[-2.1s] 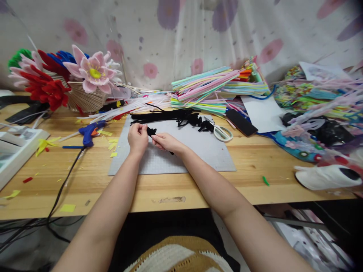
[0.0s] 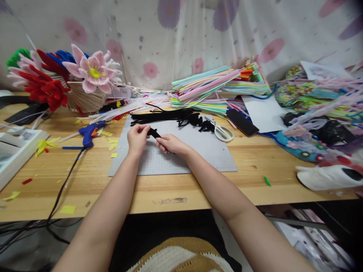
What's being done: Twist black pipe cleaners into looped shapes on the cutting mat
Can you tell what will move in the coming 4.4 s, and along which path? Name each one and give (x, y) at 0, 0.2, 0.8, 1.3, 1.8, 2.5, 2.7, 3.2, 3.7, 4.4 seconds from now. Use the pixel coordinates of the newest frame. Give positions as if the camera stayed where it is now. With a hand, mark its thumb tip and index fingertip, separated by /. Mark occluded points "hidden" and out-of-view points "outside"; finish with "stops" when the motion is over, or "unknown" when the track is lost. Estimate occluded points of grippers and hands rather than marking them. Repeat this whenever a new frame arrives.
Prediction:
black pipe cleaner petal: (157, 135) (157, 135) (159, 134) (157, 134) (160, 135) (165, 135) (164, 135) (166, 135) (169, 133) (169, 133)
left hand: (150, 125)/(148, 128) (157, 129)/(155, 132) (155, 127)/(158, 125) (156, 125)/(157, 125) (163, 131)/(167, 134) (167, 137)/(170, 137) (165, 137)/(169, 137) (166, 139)/(169, 139) (167, 143)/(167, 135) (166, 139)/(164, 141)
right hand: (156, 139)/(158, 146) (158, 139)/(160, 145) (157, 134)/(162, 143) (157, 135)/(158, 143) (159, 138)/(161, 145) (163, 129)/(164, 132) (163, 133)/(164, 136) (162, 131)/(166, 135) (164, 129)/(172, 133) (165, 130)/(173, 135)

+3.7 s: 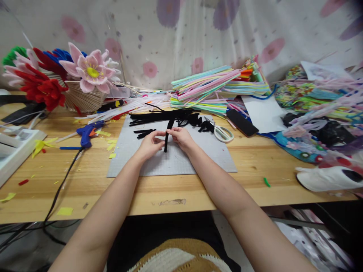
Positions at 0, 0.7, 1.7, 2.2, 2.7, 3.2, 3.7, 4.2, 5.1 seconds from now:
left hand: (166, 143)/(166, 135) (165, 140)/(163, 141) (166, 131)/(167, 135) (161, 132)/(165, 132) (164, 135)/(164, 134) (167, 130)/(165, 128) (162, 133)/(160, 133) (167, 138)/(164, 134) (164, 134)/(161, 135)

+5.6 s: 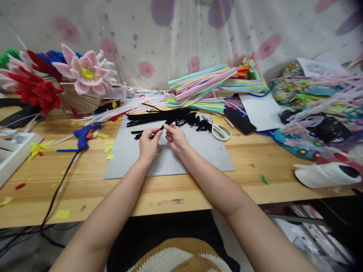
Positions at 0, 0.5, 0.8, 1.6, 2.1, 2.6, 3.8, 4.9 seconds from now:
left hand: (162, 132)/(160, 130) (163, 131)/(161, 132) (164, 136)/(161, 137) (166, 138)/(162, 141) (167, 144)/(166, 142) (162, 137)/(162, 139) (167, 142)/(164, 138) (155, 129)/(152, 130)
right hand: (163, 124)/(169, 128) (159, 127)/(165, 132) (157, 131)/(160, 135) (161, 133)/(164, 135) (160, 134)/(164, 135) (160, 133)/(163, 133) (160, 130)/(165, 131) (163, 127)/(172, 132)

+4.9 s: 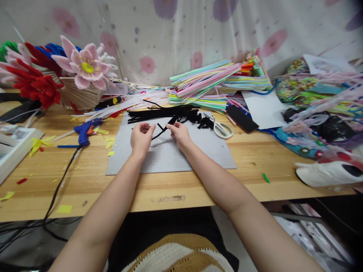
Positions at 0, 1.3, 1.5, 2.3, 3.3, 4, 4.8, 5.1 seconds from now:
left hand: (157, 126)/(154, 127) (168, 134)/(166, 136) (170, 135)/(167, 137) (164, 137)/(166, 137) (167, 133)/(165, 135) (163, 132)/(161, 133) (164, 130)/(166, 134) (169, 135)/(166, 137)
right hand: (164, 124)/(173, 129) (164, 127)/(168, 129) (164, 127)/(167, 128) (165, 129)/(166, 131) (162, 127)/(166, 128) (161, 127)/(164, 127) (165, 128)/(169, 129) (164, 129)/(168, 129)

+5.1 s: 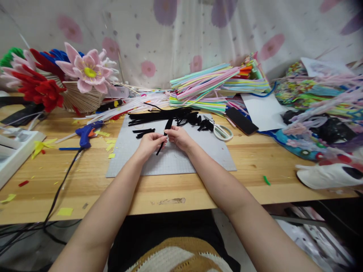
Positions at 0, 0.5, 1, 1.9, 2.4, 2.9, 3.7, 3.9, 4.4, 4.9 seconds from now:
black pipe cleaner petal: (167, 128) (162, 130) (157, 130) stops
left hand: (169, 137)/(166, 139) (164, 135)/(164, 137) (167, 137)/(163, 135) (162, 132)/(157, 131) (161, 133)/(159, 130) (161, 134)/(159, 133) (160, 134)/(157, 136) stops

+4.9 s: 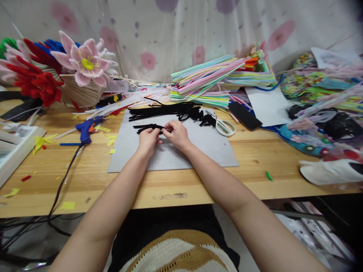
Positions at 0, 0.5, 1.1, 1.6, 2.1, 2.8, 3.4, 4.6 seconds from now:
black pipe cleaner petal: (157, 127) (157, 127) (158, 126) (158, 126) (156, 126) (157, 127) (157, 128) (164, 131)
right hand: (164, 129)/(165, 131) (163, 130)/(164, 132) (163, 129)/(165, 131) (163, 128)/(165, 133) (160, 131)/(162, 133) (158, 137)/(164, 140) (158, 132)/(162, 138) (163, 126)/(166, 130)

